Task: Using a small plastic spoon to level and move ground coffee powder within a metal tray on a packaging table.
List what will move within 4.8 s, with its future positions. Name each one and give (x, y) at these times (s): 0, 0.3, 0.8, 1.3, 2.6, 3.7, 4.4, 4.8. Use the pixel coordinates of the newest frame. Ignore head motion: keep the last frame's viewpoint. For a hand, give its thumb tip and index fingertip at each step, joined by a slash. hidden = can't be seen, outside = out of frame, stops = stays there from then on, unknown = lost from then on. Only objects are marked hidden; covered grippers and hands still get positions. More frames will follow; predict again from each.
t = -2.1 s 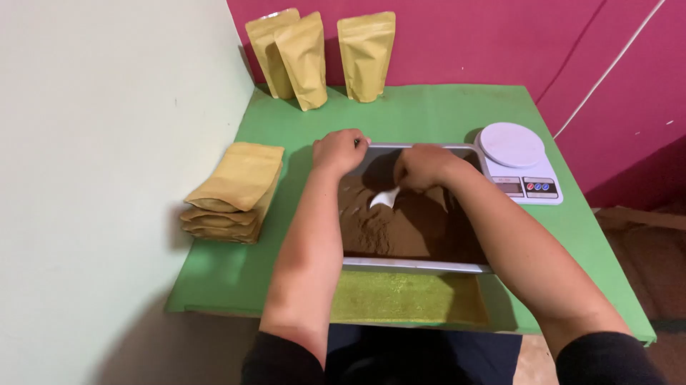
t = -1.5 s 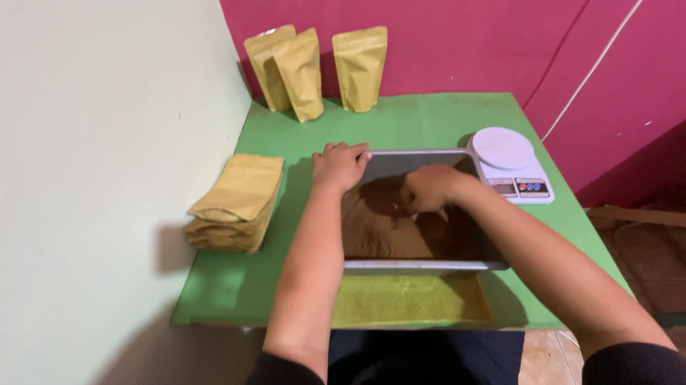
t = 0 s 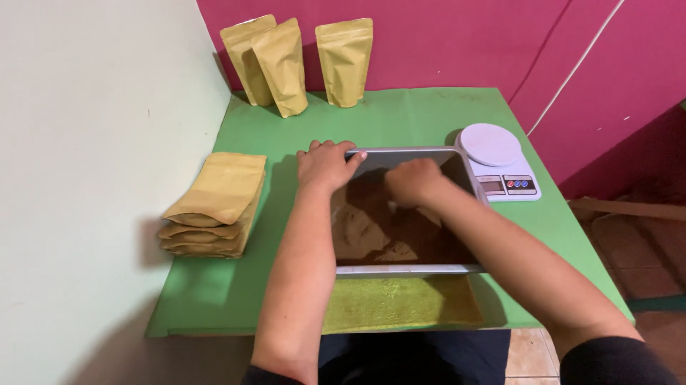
small white plastic spoon: (392, 205) (405, 233) (390, 229) (414, 198) (383, 185) (380, 195) (369, 186) (369, 178)
left hand: (360, 153)/(354, 149) (362, 152)/(354, 148) (363, 148)/(355, 148) (362, 149)/(354, 148) (356, 152)/(350, 145) (366, 201)/(360, 200) (361, 171)/(357, 171) (358, 165)/(348, 170)
right hand: (397, 191)/(402, 190) (410, 218)/(408, 218) (389, 222)/(393, 219) (399, 194)/(399, 187) (401, 172)/(391, 166) (400, 181)/(389, 178) (388, 178)/(383, 177) (384, 172)/(380, 173)

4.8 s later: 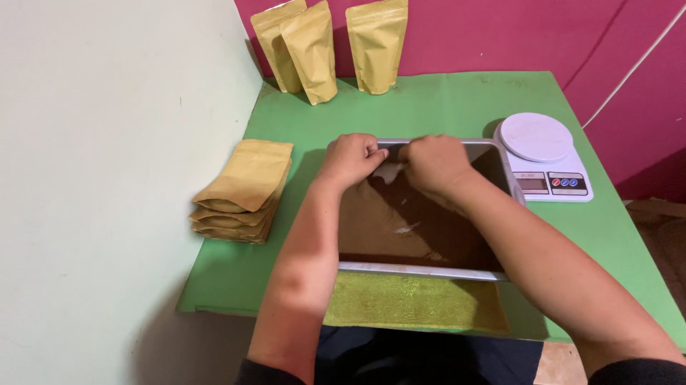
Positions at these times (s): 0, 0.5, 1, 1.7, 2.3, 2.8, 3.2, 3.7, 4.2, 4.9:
small white plastic spoon: (394, 170) (367, 186) (370, 180) (360, 184) (366, 181) (364, 202) (370, 197) (382, 176) (362, 172) (362, 194)
left hand: (383, 156)/(373, 161) (379, 150)/(372, 148) (373, 133)/(369, 142) (373, 137)/(366, 144) (370, 133)/(361, 152) (376, 139)/(370, 144) (375, 147)/(375, 122) (374, 143)/(376, 142) (379, 142)/(368, 149) (377, 140)/(368, 147)
right hand: (410, 165)/(407, 166) (384, 182)/(379, 184) (385, 178)/(382, 176) (375, 182)/(376, 180) (382, 179)/(383, 178) (379, 190)/(372, 189) (385, 185)/(380, 183) (401, 167)/(396, 165) (377, 174)/(374, 174) (383, 185)/(379, 186)

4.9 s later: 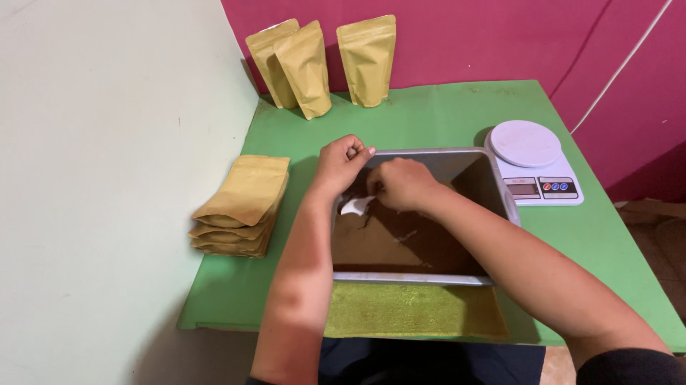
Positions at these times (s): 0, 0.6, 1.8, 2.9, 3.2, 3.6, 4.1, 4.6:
small white plastic spoon: (359, 204) (375, 183) (350, 227) (379, 197) (380, 230) (353, 229) (377, 201) (394, 219)
right hand: (379, 195)/(375, 195) (393, 181)/(394, 180) (362, 216)/(356, 216) (392, 184)/(387, 183) (380, 221)/(371, 227) (365, 212)/(358, 214) (395, 187)/(387, 189) (402, 199)/(394, 199)

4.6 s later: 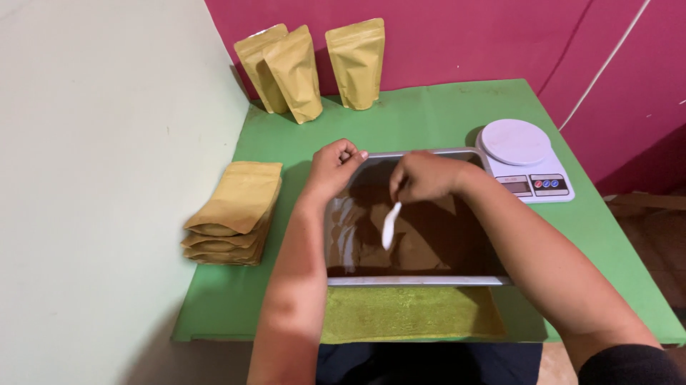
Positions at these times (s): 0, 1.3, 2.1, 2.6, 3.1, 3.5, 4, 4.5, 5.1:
small white plastic spoon: (391, 220) (389, 224) (375, 182) (396, 198) (399, 202) (378, 214) (392, 214) (369, 194) (380, 216)
right hand: (399, 200)/(391, 201) (393, 215)/(387, 218) (402, 170)/(388, 175) (414, 186)/(404, 189) (417, 188)/(414, 188) (392, 199)/(384, 200) (404, 199)/(395, 200) (389, 183)/(380, 185) (395, 201)/(387, 201)

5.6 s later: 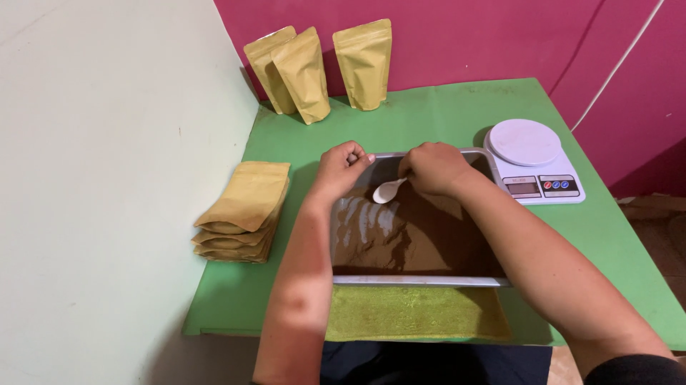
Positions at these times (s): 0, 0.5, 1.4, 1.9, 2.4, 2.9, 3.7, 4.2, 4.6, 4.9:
small white plastic spoon: (391, 188) (380, 215) (371, 192) (369, 199) (357, 200) (354, 207) (344, 251) (351, 216) (385, 201) (366, 245)
right hand: (411, 177)/(402, 181) (394, 199)/(385, 199) (392, 186)/(393, 185) (389, 186)/(382, 187) (378, 190)/(375, 189) (373, 199)/(372, 199) (357, 239)/(349, 244) (366, 211)/(360, 204) (393, 188)/(387, 187) (379, 228)/(367, 236)

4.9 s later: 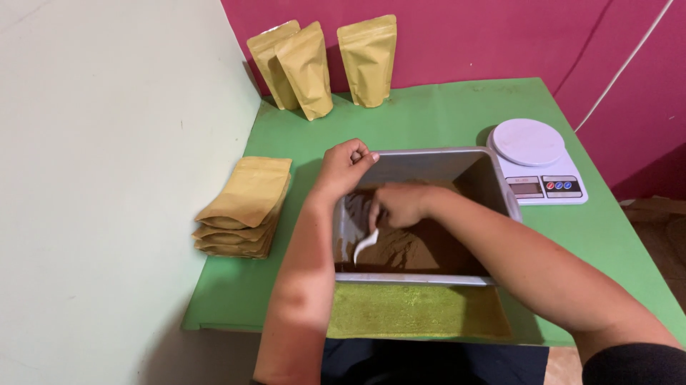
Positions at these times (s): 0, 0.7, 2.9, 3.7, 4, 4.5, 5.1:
small white plastic spoon: (368, 242) (389, 236) (382, 198) (399, 189) (399, 199) (389, 191) (441, 185)
left hand: (374, 158)/(369, 162) (373, 157)/(368, 160) outside/(337, 373) (398, 129)/(398, 127) (389, 150)/(379, 158) stops
right hand: (381, 225)/(368, 232) (390, 226)/(382, 233) (404, 180)/(390, 183) (414, 176)/(415, 175) (415, 187)/(414, 188) (408, 178)/(409, 179) (461, 172)/(466, 182)

